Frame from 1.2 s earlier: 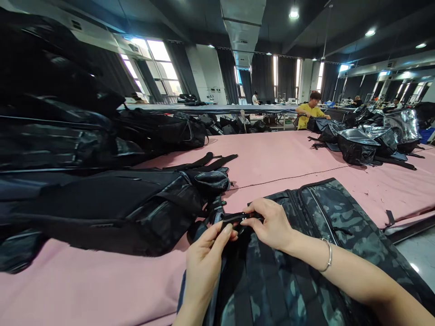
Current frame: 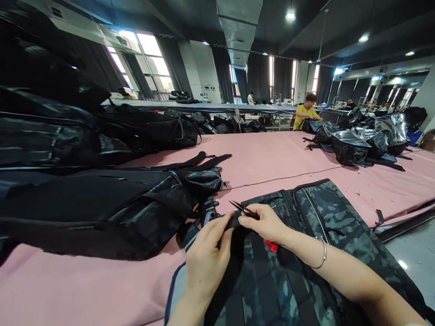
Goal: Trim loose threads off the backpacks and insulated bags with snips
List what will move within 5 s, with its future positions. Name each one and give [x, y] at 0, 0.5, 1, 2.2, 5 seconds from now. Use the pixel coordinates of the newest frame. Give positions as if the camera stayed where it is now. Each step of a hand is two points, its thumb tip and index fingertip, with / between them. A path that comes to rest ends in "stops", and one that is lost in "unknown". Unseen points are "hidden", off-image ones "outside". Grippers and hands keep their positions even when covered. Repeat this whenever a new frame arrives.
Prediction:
black camouflage backpack: [296, 267] [296, 267] [297, 267] [294, 266] [294, 219]
black and red thread snips: [247, 212] [251, 205] [243, 216] [259, 201] hidden
left hand: [231, 228]/[233, 214] [224, 225]/[219, 223] [215, 223]/[211, 223] [248, 219]/[252, 218] [301, 234]/[310, 226]
right hand: [237, 220]/[242, 224] [244, 209]/[242, 211] [240, 218]/[237, 217] [259, 208]/[254, 209] unknown

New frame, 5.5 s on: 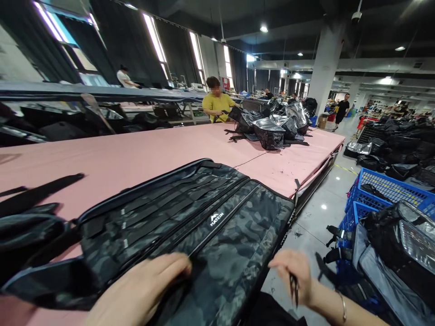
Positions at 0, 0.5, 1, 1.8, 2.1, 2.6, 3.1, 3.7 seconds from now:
black camouflage backpack: [190, 235] [198, 270] [207, 259] [217, 250] [196, 267] [191, 269] [160, 297] [138, 316]
black and red thread snips: [294, 285] [297, 221] [298, 200] [298, 199] [298, 205] [296, 205] outside outside
right hand: [273, 272]/[262, 270] [290, 214]/[283, 209] [291, 195]/[288, 195] [293, 194]/[289, 194] [293, 199]/[288, 198] [290, 200]/[287, 200] outside/[180, 324] outside

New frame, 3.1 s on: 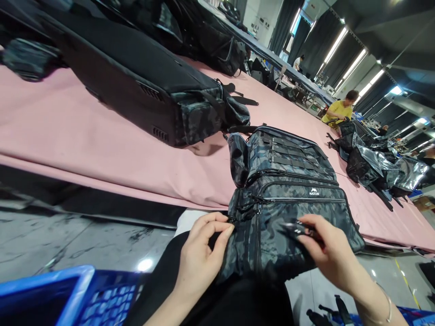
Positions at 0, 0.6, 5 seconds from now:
black camouflage backpack: [292, 199] [291, 198] [374, 189]
black and red thread snips: [300, 230] [254, 222] [405, 276]
left hand: [229, 228]/[230, 232] [230, 231]/[232, 235] [377, 216]/[371, 211]
right hand: [303, 234]/[299, 224] [254, 232]/[253, 233] [387, 272]/[404, 261]

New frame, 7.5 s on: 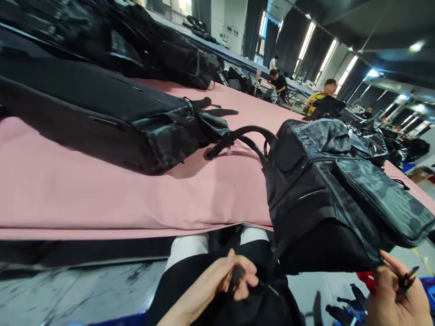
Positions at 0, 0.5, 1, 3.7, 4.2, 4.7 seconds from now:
black camouflage backpack: [336, 195] [334, 193] [327, 191] [321, 209] [317, 202] [314, 200]
black and red thread snips: [406, 281] [387, 258] outside hidden hidden [348, 251]
left hand: [238, 245]/[250, 264] [281, 237]/[277, 251] [268, 224]/[260, 235] [263, 187]/[257, 181] [307, 258]/[291, 247] [203, 226]/[213, 225]
right hand: [376, 263]/[372, 252] [373, 244]/[373, 239] [425, 207]/[414, 200] unknown

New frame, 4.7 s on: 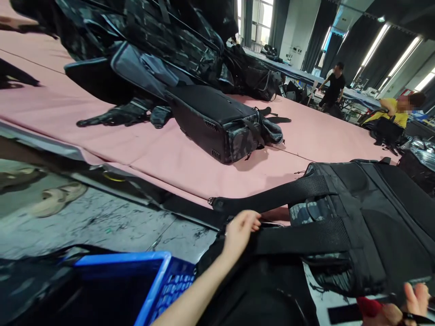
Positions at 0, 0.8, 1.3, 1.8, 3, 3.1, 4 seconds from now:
black camouflage backpack: [364, 226] [367, 192] [370, 190] [369, 190] [370, 191] [370, 191] [372, 194]
black and red thread snips: [415, 317] [397, 230] [283, 277] [302, 283] hidden hidden [312, 274]
left hand: [253, 215]/[259, 217] [232, 235]/[232, 232] [248, 261]/[246, 263] [213, 239]/[209, 247] [258, 273]/[265, 270] [259, 275]/[267, 273] [239, 273]/[249, 271]
right hand: [377, 285]/[377, 268] [392, 222]/[386, 215] [278, 281]/[280, 272] [296, 283]/[299, 278] unknown

